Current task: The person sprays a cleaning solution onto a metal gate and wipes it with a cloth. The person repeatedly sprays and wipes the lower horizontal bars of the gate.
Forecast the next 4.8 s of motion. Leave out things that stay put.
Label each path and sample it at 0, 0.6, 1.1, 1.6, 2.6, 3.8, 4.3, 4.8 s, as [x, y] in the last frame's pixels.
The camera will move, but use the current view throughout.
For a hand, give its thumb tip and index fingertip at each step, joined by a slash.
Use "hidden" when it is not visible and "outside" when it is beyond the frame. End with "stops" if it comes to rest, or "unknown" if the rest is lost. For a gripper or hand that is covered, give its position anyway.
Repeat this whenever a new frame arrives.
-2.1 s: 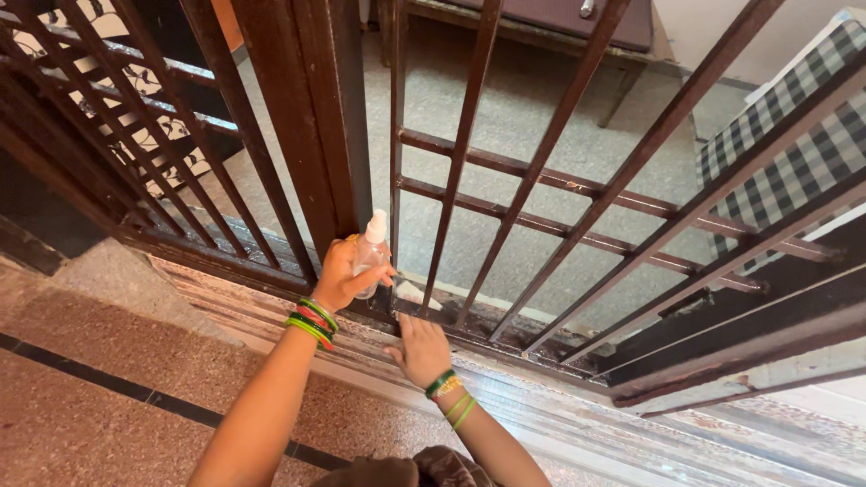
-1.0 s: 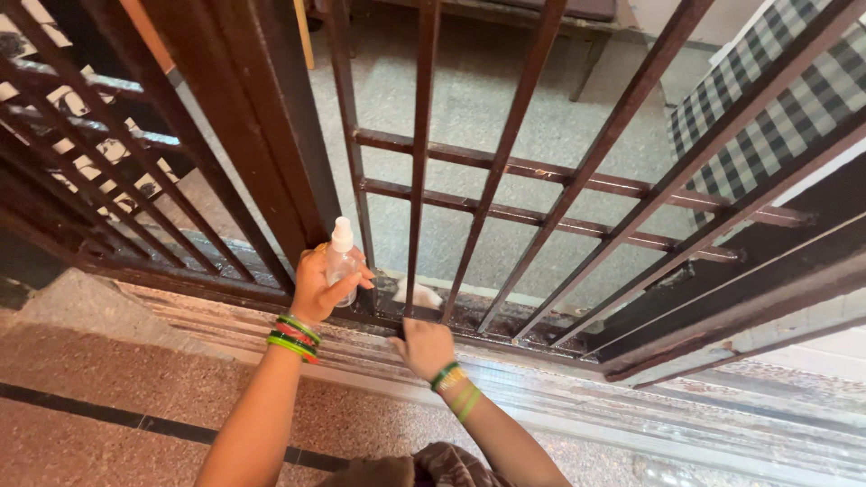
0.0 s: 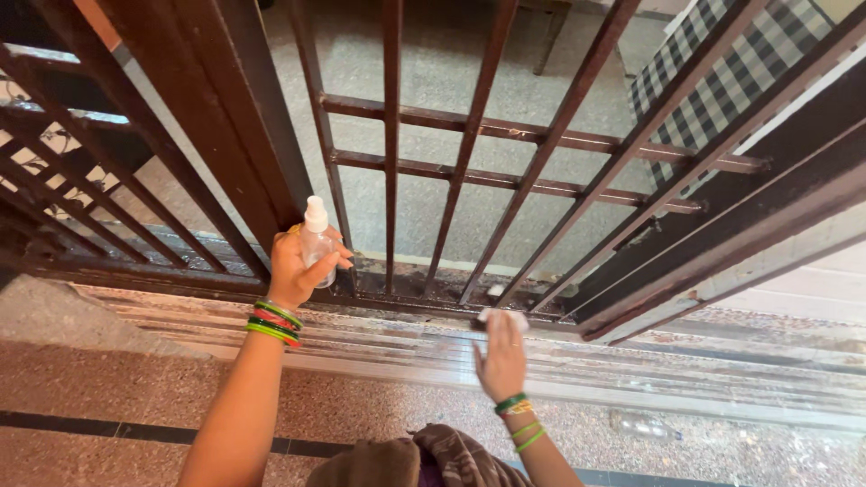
clear spray bottle with white nozzle: [317, 242] [318, 241] [317, 238] [308, 226] [289, 223] [298, 224] [295, 223] [291, 221]
small white wiping cloth: [502, 315] [422, 299] [517, 324] [372, 303] [420, 293] [452, 286] [459, 287] [448, 280]
left hand: [336, 251]/[337, 240] [335, 251]/[334, 242] [337, 257]/[335, 239] [327, 243]/[313, 217] [311, 235]/[298, 217] [317, 237]/[311, 219] stops
right hand: [473, 340]/[494, 312] [417, 334]/[425, 303] [509, 323]/[512, 323] [373, 317]/[373, 302] [408, 324]/[406, 302] [428, 319]/[449, 314] [421, 334]/[451, 301] [412, 306]/[443, 322]

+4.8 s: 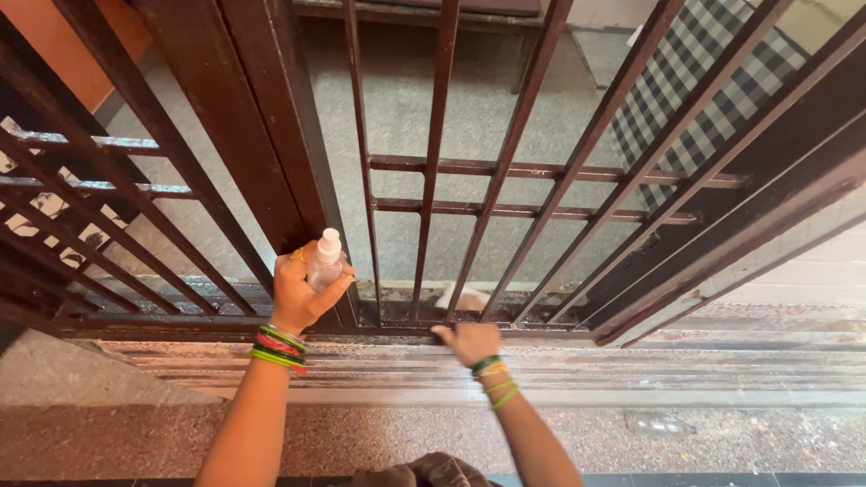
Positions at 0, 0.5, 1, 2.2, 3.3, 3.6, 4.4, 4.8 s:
clear spray bottle with white nozzle: [325, 264] [312, 267] [317, 270] [314, 276] [299, 281] [295, 282] [309, 287] [310, 278]
small white wiping cloth: [463, 300] [492, 303] [384, 303] [359, 317] [356, 311] [361, 345] [412, 238] [409, 286]
left hand: [348, 272]/[339, 263] [336, 274]/[329, 263] [339, 279]/[330, 269] [335, 293]/[337, 283] [320, 294]/[321, 278] [317, 292]/[319, 277] [329, 296]/[330, 282] [332, 289]/[329, 280]
right hand: [432, 330]/[461, 342] [462, 333]/[482, 304] [375, 338]/[373, 303] [369, 366]/[369, 326] [345, 364]/[357, 320] [364, 375]/[359, 345] [417, 236]/[407, 238] [413, 282]/[410, 285]

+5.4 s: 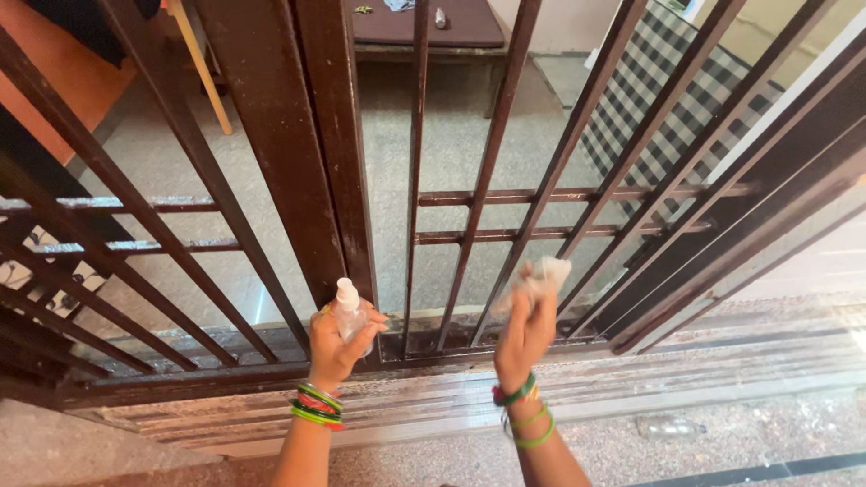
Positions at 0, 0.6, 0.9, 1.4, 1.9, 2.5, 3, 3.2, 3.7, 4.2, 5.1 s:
clear spray bottle with white nozzle: [350, 315] [342, 320] [341, 320] [334, 324] [332, 324] [330, 321] stops
small white wiping cloth: [536, 280] [474, 316] [488, 348] [545, 257] [503, 334] [586, 251] [529, 324] [567, 326] [616, 254] [553, 322] [625, 276]
left hand: [374, 323]/[371, 313] [364, 324]/[362, 310] [361, 324]/[357, 310] [355, 323]/[350, 310] [354, 324]/[348, 310] [352, 322]/[344, 306] stops
right hand: [525, 299]/[522, 282] [478, 321]/[474, 319] [492, 351]/[487, 346] [553, 259]/[533, 255] [510, 342]/[504, 334] [593, 253]/[577, 253] [535, 329]/[530, 329] [576, 338]/[564, 333] [623, 253]/[608, 256] [558, 327]/[555, 329] [627, 282]/[622, 283]

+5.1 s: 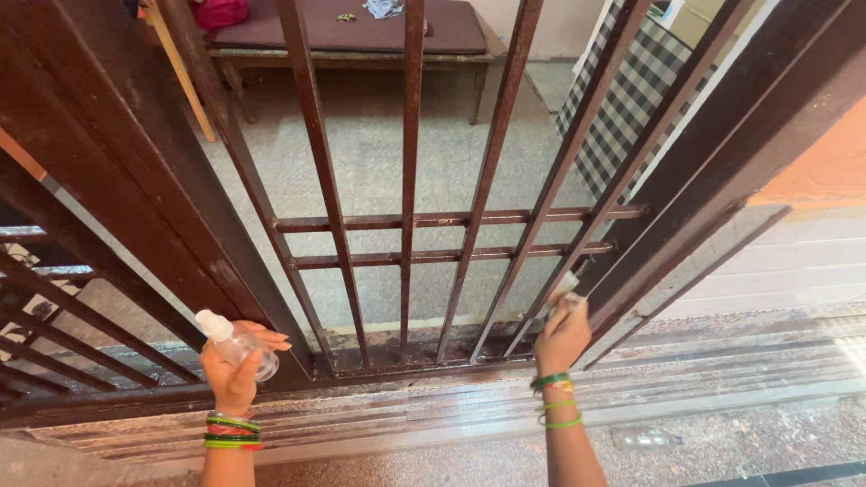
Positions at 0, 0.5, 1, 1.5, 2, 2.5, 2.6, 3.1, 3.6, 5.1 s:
small white wiping cloth: [564, 294] [540, 357] [531, 347] [523, 340] [507, 362] [511, 356] [504, 345] [483, 345] [491, 343] [455, 364]
right hand: [565, 301]/[562, 301] [538, 358]/[538, 356] [529, 361]/[526, 347] [517, 362]/[511, 332] [519, 380]/[515, 360] [513, 373]/[512, 357] [496, 375]/[499, 349] [477, 392]/[480, 346] [487, 388]/[493, 343] [445, 407]/[451, 354]

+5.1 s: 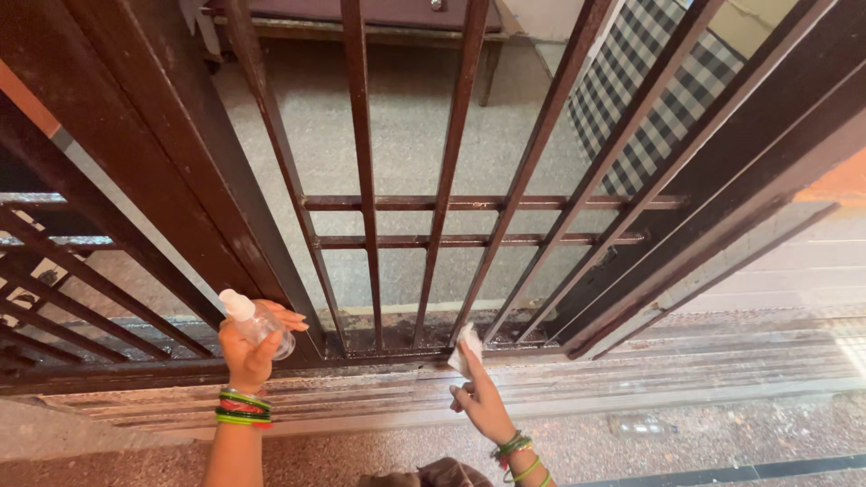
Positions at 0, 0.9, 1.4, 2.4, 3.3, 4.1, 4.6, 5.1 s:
clear spray bottle with white nozzle: [257, 323] [261, 325] [265, 325] [274, 323] [276, 319] [413, 387] [446, 375] [462, 381]
small white wiping cloth: [465, 350] [461, 358] [433, 350] [396, 348] [487, 385] [459, 350] [466, 383] hidden
left hand: [278, 328]/[278, 308] [281, 328]/[281, 309] [288, 331]/[288, 310] [296, 331]/[295, 320] [298, 324]/[297, 309] [433, 400]/[430, 391] [451, 382]/[446, 354] [444, 381]/[445, 364]
right hand: [454, 393]/[462, 341] [448, 404]/[457, 352] [436, 390]/[434, 338] [404, 370]/[398, 329] [460, 420]/[495, 373] [448, 385]/[452, 342] [468, 405]/[453, 362] [459, 408]/[457, 385]

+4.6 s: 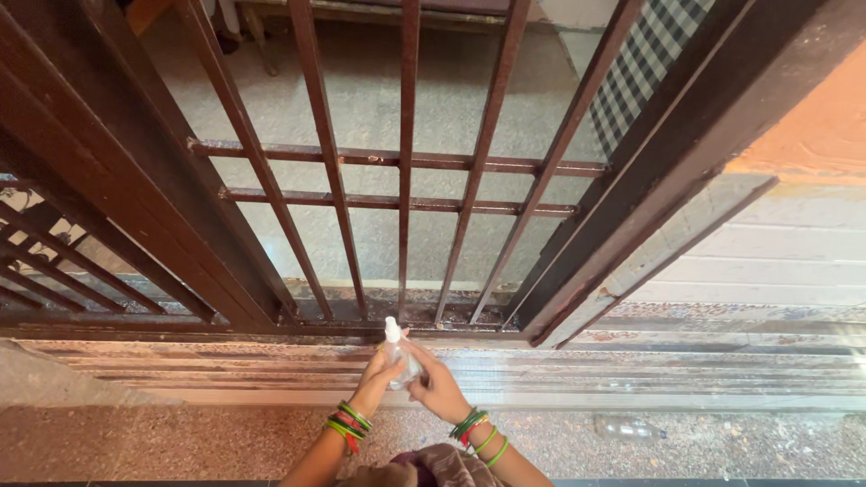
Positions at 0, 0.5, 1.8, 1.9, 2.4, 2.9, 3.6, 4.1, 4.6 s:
clear spray bottle with white nozzle: [395, 354] [412, 362] [508, 328] [530, 318] [561, 270] [555, 273] [544, 276] stops
small white wiping cloth: [411, 364] hidden [280, 282] [273, 257] [284, 214] [328, 303] [202, 202] [277, 286] [302, 287]
left hand: [401, 362]/[403, 334] [399, 361]/[403, 345] [279, 283]/[276, 283] [267, 265]/[262, 259] [276, 217]/[284, 202] [326, 299]/[327, 291] [195, 221]/[185, 200] [275, 288]/[264, 268] [290, 290]/[284, 270]
right hand: [410, 385]/[401, 341] [404, 388]/[407, 365] [487, 342]/[493, 314] [503, 329]/[518, 299] [533, 286]/[550, 258] [527, 287]/[555, 251] [519, 288]/[541, 257] stops

